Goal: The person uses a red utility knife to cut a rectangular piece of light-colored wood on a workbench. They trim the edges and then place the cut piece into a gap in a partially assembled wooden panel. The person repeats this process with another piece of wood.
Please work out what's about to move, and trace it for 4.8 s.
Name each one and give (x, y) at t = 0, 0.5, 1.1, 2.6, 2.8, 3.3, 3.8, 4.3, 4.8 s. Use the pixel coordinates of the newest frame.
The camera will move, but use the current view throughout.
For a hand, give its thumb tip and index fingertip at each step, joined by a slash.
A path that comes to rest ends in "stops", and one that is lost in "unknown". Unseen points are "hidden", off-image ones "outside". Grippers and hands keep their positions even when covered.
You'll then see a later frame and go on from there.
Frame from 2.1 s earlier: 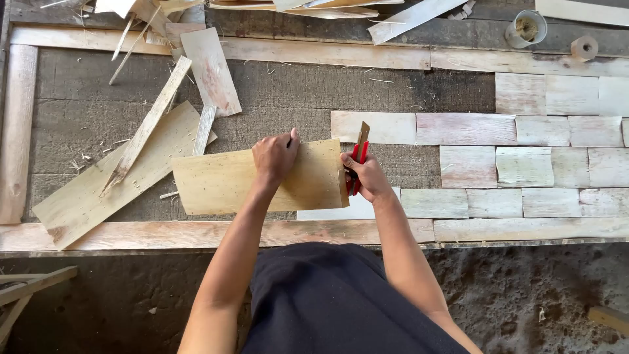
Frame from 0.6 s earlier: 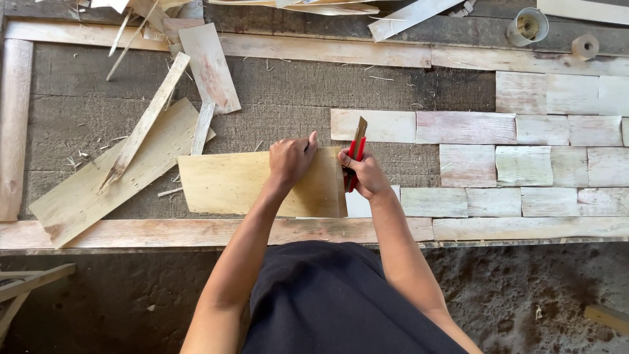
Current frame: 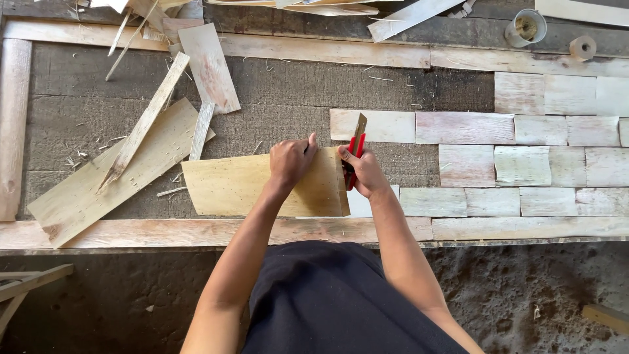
yellowish rectangular wood veneer sheet: (263, 184) (267, 183) (268, 183) (246, 184) (247, 181) (249, 169) (224, 184) (219, 183) (191, 166)
red utility knife: (355, 151) (354, 152) (350, 159) (341, 160) (337, 159) (339, 158) (319, 166) (324, 166) (301, 149)
left hand: (316, 140)/(305, 158) (314, 136)/(303, 157) (303, 131)/(297, 154) (267, 116)/(275, 141) (269, 116)/(275, 142) (280, 122)/(274, 140) (288, 141)/(276, 157) (254, 178)/(257, 174) (237, 183)/(262, 165)
right hand: (338, 148)/(338, 152) (341, 143)/(339, 150) (337, 158)/(330, 161) (316, 168)/(328, 153) (315, 167)/(325, 159) (312, 177)/(315, 153) (305, 176)/(300, 168) (305, 174)/(302, 167) (276, 149)/(291, 145)

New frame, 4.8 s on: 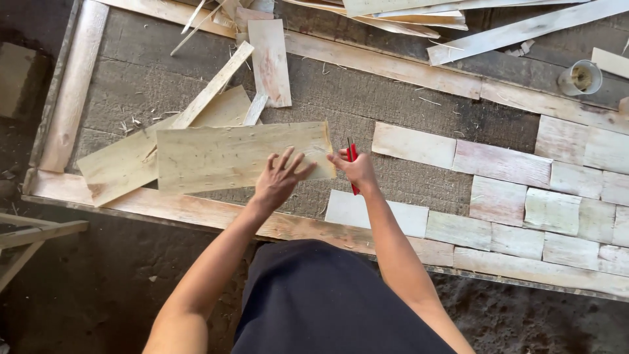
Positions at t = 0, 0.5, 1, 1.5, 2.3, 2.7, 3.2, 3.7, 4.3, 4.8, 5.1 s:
yellowish rectangular wood veneer sheet: (246, 156) (254, 144) (257, 146) (259, 149) (256, 149) stops
red utility knife: (352, 159) (338, 147) (329, 133) (332, 134) (326, 133) (325, 134) (324, 145) (326, 156) (339, 160) stops
left hand: (284, 180)/(312, 167) (280, 165)/(309, 151) (285, 170)/(296, 132) (285, 173)/(298, 137) (289, 173)/(299, 135) stops
right hand: (330, 155)/(341, 153) (323, 149)/(331, 145) (315, 140)/(326, 139) (326, 135)/(329, 143) (321, 143)/(324, 150) (319, 147)/(324, 154) (320, 157)/(322, 165) (321, 167)/(324, 175) (336, 162)/(336, 171) (319, 165)/(330, 166) (329, 161)/(335, 163)

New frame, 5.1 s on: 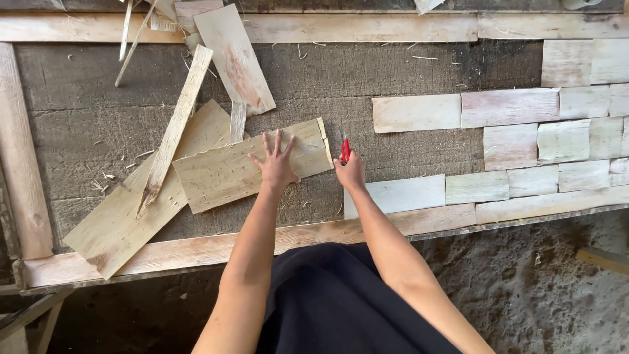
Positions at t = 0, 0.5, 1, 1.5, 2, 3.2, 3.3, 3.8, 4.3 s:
yellowish rectangular wood veneer sheet: (253, 165) (252, 166) (252, 166) (252, 166) (251, 165) (252, 177) (252, 178) (244, 179) (220, 195)
red utility knife: (345, 151) (335, 161) (330, 162) (331, 167) (335, 177) (340, 172) (339, 172) (346, 161) (327, 125)
left hand: (297, 183)/(295, 138) (298, 183)/(295, 138) (298, 181)/(295, 139) (299, 179)/(294, 138) (298, 181)/(294, 137) (290, 208)/(289, 153) (292, 209)/(289, 154) (280, 159)/(278, 146) (249, 167)/(245, 149)
right hand: (334, 161)/(341, 161) (332, 170)/(334, 175) (328, 174)/(331, 176) (329, 181)/(330, 185) (334, 190)/(335, 194) (330, 162)/(327, 169) (324, 169)/(325, 171) (328, 164)/(334, 165) (317, 136)/(328, 135)

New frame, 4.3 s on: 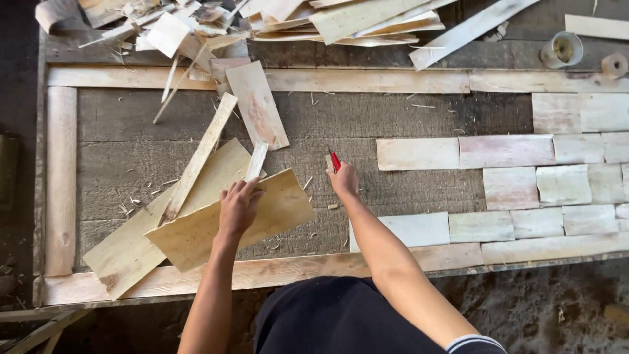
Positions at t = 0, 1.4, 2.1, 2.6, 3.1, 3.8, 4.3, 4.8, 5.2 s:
yellowish rectangular wood veneer sheet: (234, 219) (253, 218) (245, 216) (255, 221) (256, 211) (293, 205) (351, 202) (360, 207) (371, 208)
red utility knife: (335, 162) (336, 204) (346, 197) (336, 196) (332, 198) (406, 163) (424, 181) (420, 205) (427, 205)
narrow veneer offcut strip: (329, 163) hidden (339, 193) (332, 194) (326, 195) (194, 125) stops
left hand: (263, 195)/(260, 178) (252, 195)/(249, 183) (221, 200)/(221, 202) (230, 205)/(227, 206) (227, 214)/(226, 217) (329, 236)/(357, 232) (374, 221)/(398, 205) (382, 211)/(403, 188) (398, 208)/(414, 186)
right hand: (326, 171)/(336, 171) (332, 216)/(337, 204) (334, 201)/(342, 205) (334, 207)/(337, 200) (325, 213)/(330, 211) (399, 168)/(383, 159) (423, 178)/(409, 175) (416, 198)/(413, 220) (417, 198)/(422, 215)

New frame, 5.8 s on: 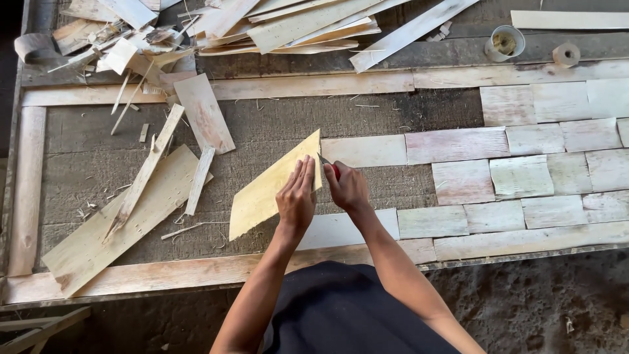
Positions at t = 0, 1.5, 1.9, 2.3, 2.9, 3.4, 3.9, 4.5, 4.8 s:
left hand: (309, 179)/(315, 158) (313, 174)/(319, 156) (312, 175)/(318, 154) (312, 175)/(317, 154) (321, 191)/(326, 167) (307, 162)/(298, 139) (307, 190)/(319, 167) (304, 191)/(314, 169) (309, 187)/(318, 167)
right hand: (323, 165)/(336, 183) (328, 159)/(338, 179) (326, 155)/(337, 177) (324, 153)/(336, 177) (336, 146)/(325, 167) (326, 162)/(328, 169) (341, 161)/(342, 192) (324, 175)/(340, 197) (326, 171)/(342, 193)

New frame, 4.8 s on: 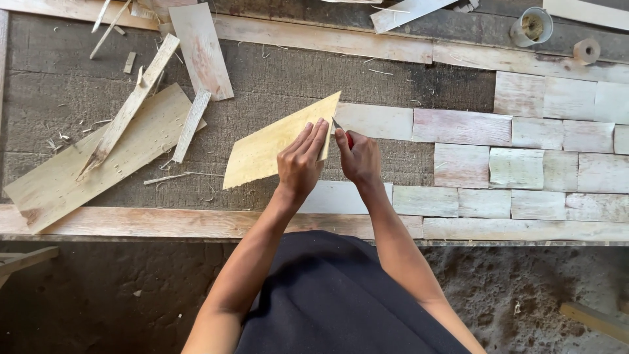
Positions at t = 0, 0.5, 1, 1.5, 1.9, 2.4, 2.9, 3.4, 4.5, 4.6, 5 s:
red utility knife: (345, 136) (348, 129) (353, 127) (349, 133) (352, 130) (353, 127) (354, 132) (353, 138) (356, 130) (360, 123) (359, 121)
right hand: (337, 129)/(349, 156) (337, 121)/(350, 148) (348, 118)/(352, 149) (340, 124)/(351, 152) (343, 118)/(350, 149) (344, 117)/(355, 146) (344, 124)/(356, 151) (344, 128)/(353, 157) (347, 119)/(354, 149) (351, 110)/(360, 141) (352, 110)/(357, 140)

